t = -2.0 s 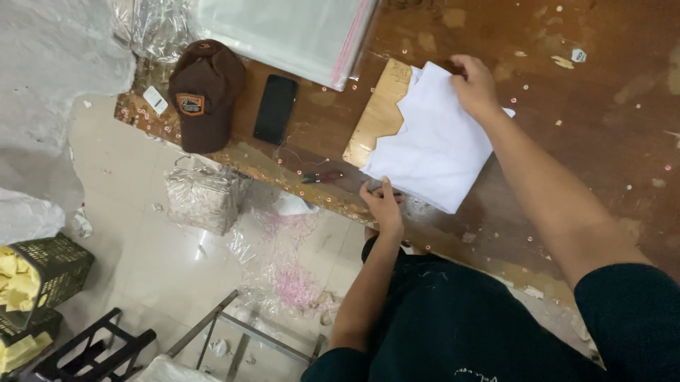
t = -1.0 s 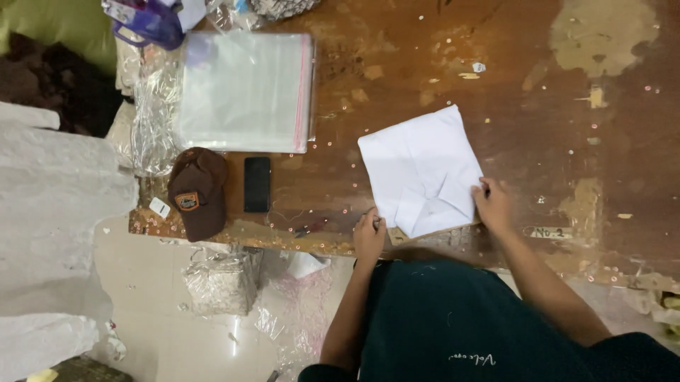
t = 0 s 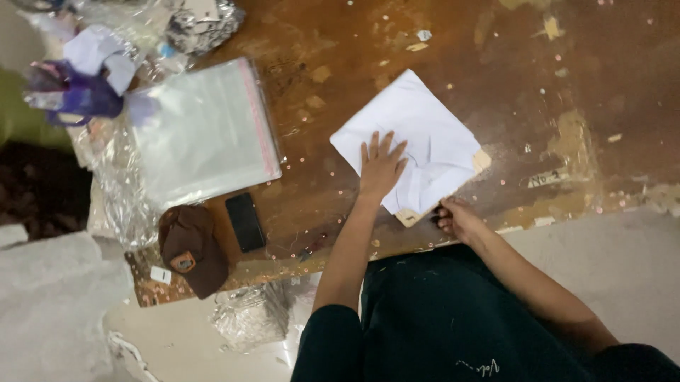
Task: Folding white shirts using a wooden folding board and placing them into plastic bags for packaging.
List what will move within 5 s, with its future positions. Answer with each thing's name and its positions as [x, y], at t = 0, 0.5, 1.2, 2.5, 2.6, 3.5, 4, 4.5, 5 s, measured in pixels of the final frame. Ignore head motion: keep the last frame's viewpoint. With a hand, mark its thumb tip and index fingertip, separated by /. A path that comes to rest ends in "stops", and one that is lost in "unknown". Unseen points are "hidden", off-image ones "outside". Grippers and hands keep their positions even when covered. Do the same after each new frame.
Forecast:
white collared shirt: [406, 143] [414, 140] [403, 166] [399, 182] [397, 182] [469, 181] [523, 207] [473, 195] [431, 173]
wooden folding board: [425, 180] [545, 220] [590, 70] stops
clear plastic bag: hidden hidden hidden hidden [186, 138] [356, 165] [369, 173] [371, 159] [411, 159]
left hand: [405, 160]/[405, 144] [431, 167]/[430, 147] [390, 206]/[368, 212] [254, 162]/[245, 158] [251, 160]/[238, 157] [388, 220]/[383, 217] [444, 200]/[433, 176] [421, 170]/[431, 161] [477, 211]/[488, 195]
right hand: [442, 203]/[442, 206] [598, 267]/[587, 265] [435, 144]/[454, 123] [399, 188]/[416, 185] [397, 186]/[416, 183] [468, 190]/[480, 196] [520, 217]/[525, 211] [488, 223]/[489, 212] [463, 213]/[471, 214]

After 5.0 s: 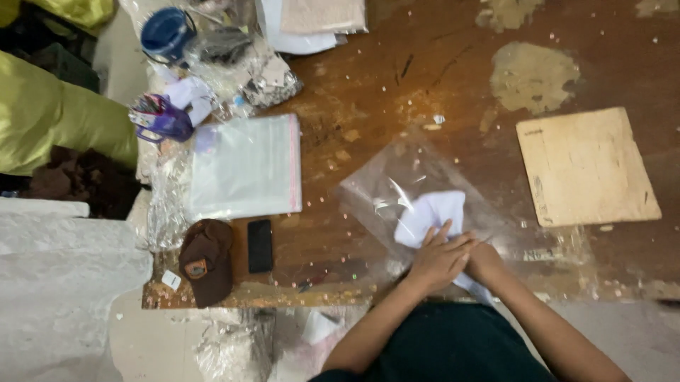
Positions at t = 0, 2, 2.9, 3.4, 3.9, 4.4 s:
white collared shirt: [433, 223] [425, 189] [415, 183] [416, 189] stops
clear plastic bag: [414, 202] [427, 185] [423, 197] [420, 197] [418, 199] [423, 197]
left hand: [467, 256]/[479, 243] [458, 231]/[457, 214] [395, 269]/[381, 252] [389, 269]/[391, 261] [385, 257]/[386, 255] [373, 258]/[374, 249]
right hand: [460, 265]/[467, 268] [421, 259]/[414, 263] [485, 257]/[493, 254] [394, 272]/[392, 269] [407, 285]/[409, 284] unknown

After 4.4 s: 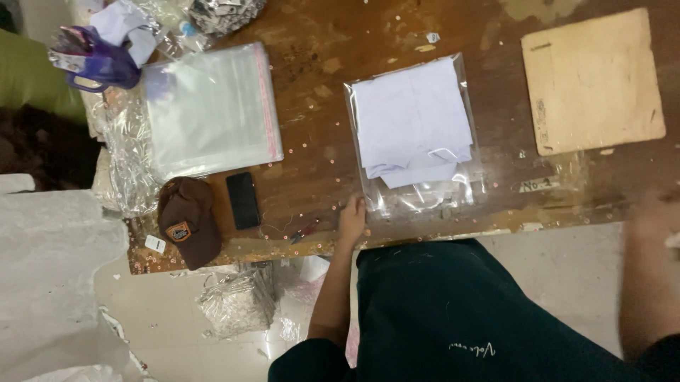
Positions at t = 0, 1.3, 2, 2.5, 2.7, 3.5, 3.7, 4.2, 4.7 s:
white collared shirt: [412, 121] [412, 121] [404, 169] [370, 28] hidden hidden hidden hidden hidden
clear plastic bag: [414, 136] [415, 142] [411, 169] [376, 25] hidden hidden hidden hidden hidden
left hand: [363, 207]/[363, 196] [411, 205]/[406, 181] [438, 245]/[447, 232] [403, 229]/[403, 214] [410, 229]/[409, 215] [452, 233]/[448, 213] [457, 259]/[464, 236] [491, 366]/[504, 356] outside

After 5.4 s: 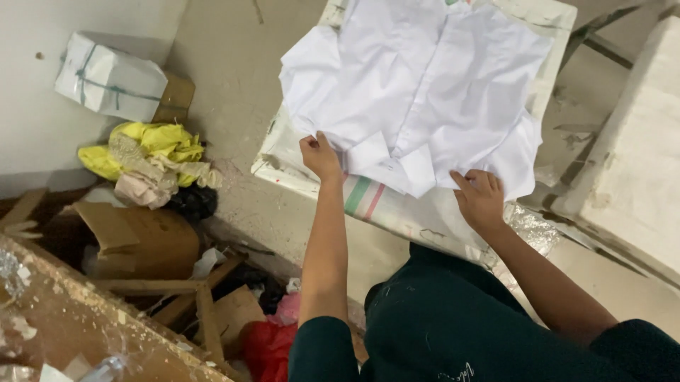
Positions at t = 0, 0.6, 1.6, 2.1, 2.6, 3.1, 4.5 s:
white collared shirt: [416, 93] [309, 205] outside outside outside outside outside
left hand: [319, 135]/[316, 141] [207, 310]/[198, 305] outside outside outside outside outside
right hand: [455, 188]/[451, 176] [355, 302]/[348, 297] [272, 373]/[282, 367] outside outside outside outside

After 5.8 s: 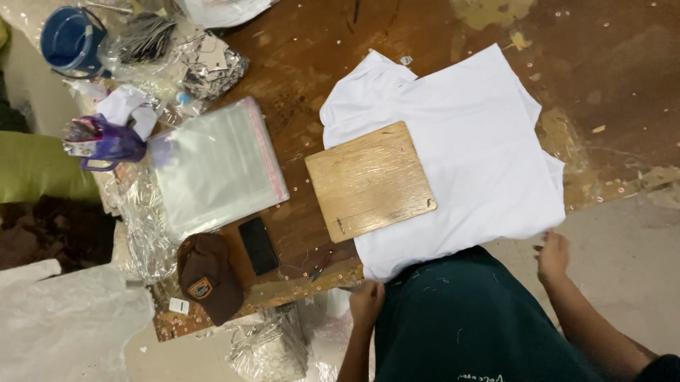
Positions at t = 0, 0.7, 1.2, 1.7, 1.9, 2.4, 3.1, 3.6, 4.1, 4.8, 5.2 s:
white collared shirt: [452, 164] [452, 152] [464, 138] [453, 125] [447, 103] [432, 90] [440, 146] [435, 160] [427, 169] [453, 161] [438, 163]
left hand: [377, 281]/[374, 291] [379, 253]/[384, 265] [394, 226]/[392, 214] [394, 217]/[389, 206] [387, 201]/[385, 194] [344, 88]/[319, 81] [362, 184]/[362, 181] [371, 194]/[360, 183] [358, 202]/[353, 193] [417, 168]/[401, 162] [537, 190]/[530, 163]
right hand: [554, 230]/[544, 230] [540, 202]/[543, 183] [458, 214]/[458, 198] [552, 180]/[556, 157] [611, 133]/[635, 127] [480, 54]/[484, 31] [529, 128]/[527, 125] [494, 153]/[492, 136] [449, 170]/[457, 148] [526, 125]/[529, 100] [520, 103]/[524, 85]

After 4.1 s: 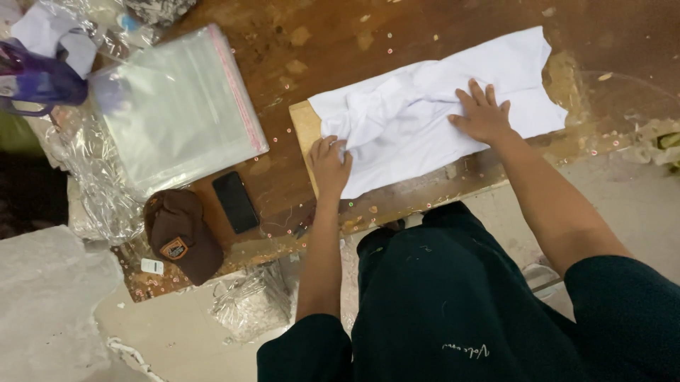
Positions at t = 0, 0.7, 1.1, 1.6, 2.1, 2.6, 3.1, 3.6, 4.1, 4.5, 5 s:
wooden folding board: [306, 133] [306, 133] [306, 133] [306, 133] [306, 133] [319, 141] [443, 129] [455, 152] [459, 154] [455, 139] [488, 139]
white collared shirt: [430, 111] [447, 106] [427, 108] [426, 109] [368, 141] [369, 140] [391, 112] [402, 122] [407, 119] [410, 115] [405, 112]
left hand: [347, 151]/[341, 141] [414, 112]/[396, 105] [537, 138]/[535, 107] [520, 127]/[516, 103] [350, 188]/[351, 181] [339, 187]/[336, 196] [400, 199]/[399, 198] [411, 184]/[404, 188] [406, 177]/[398, 182] [376, 126]/[360, 114] [377, 117]/[357, 103]
right hand: [449, 115]/[458, 90] [539, 62]/[545, 32] [532, 37]/[539, 14] [490, 18]/[479, 14] [326, 113]/[312, 100] [352, 107]/[354, 88] [437, 66]/[428, 63] [456, 94]/[454, 87] [474, 80]/[476, 73] [470, 149]/[469, 152] [608, 150]/[597, 159]

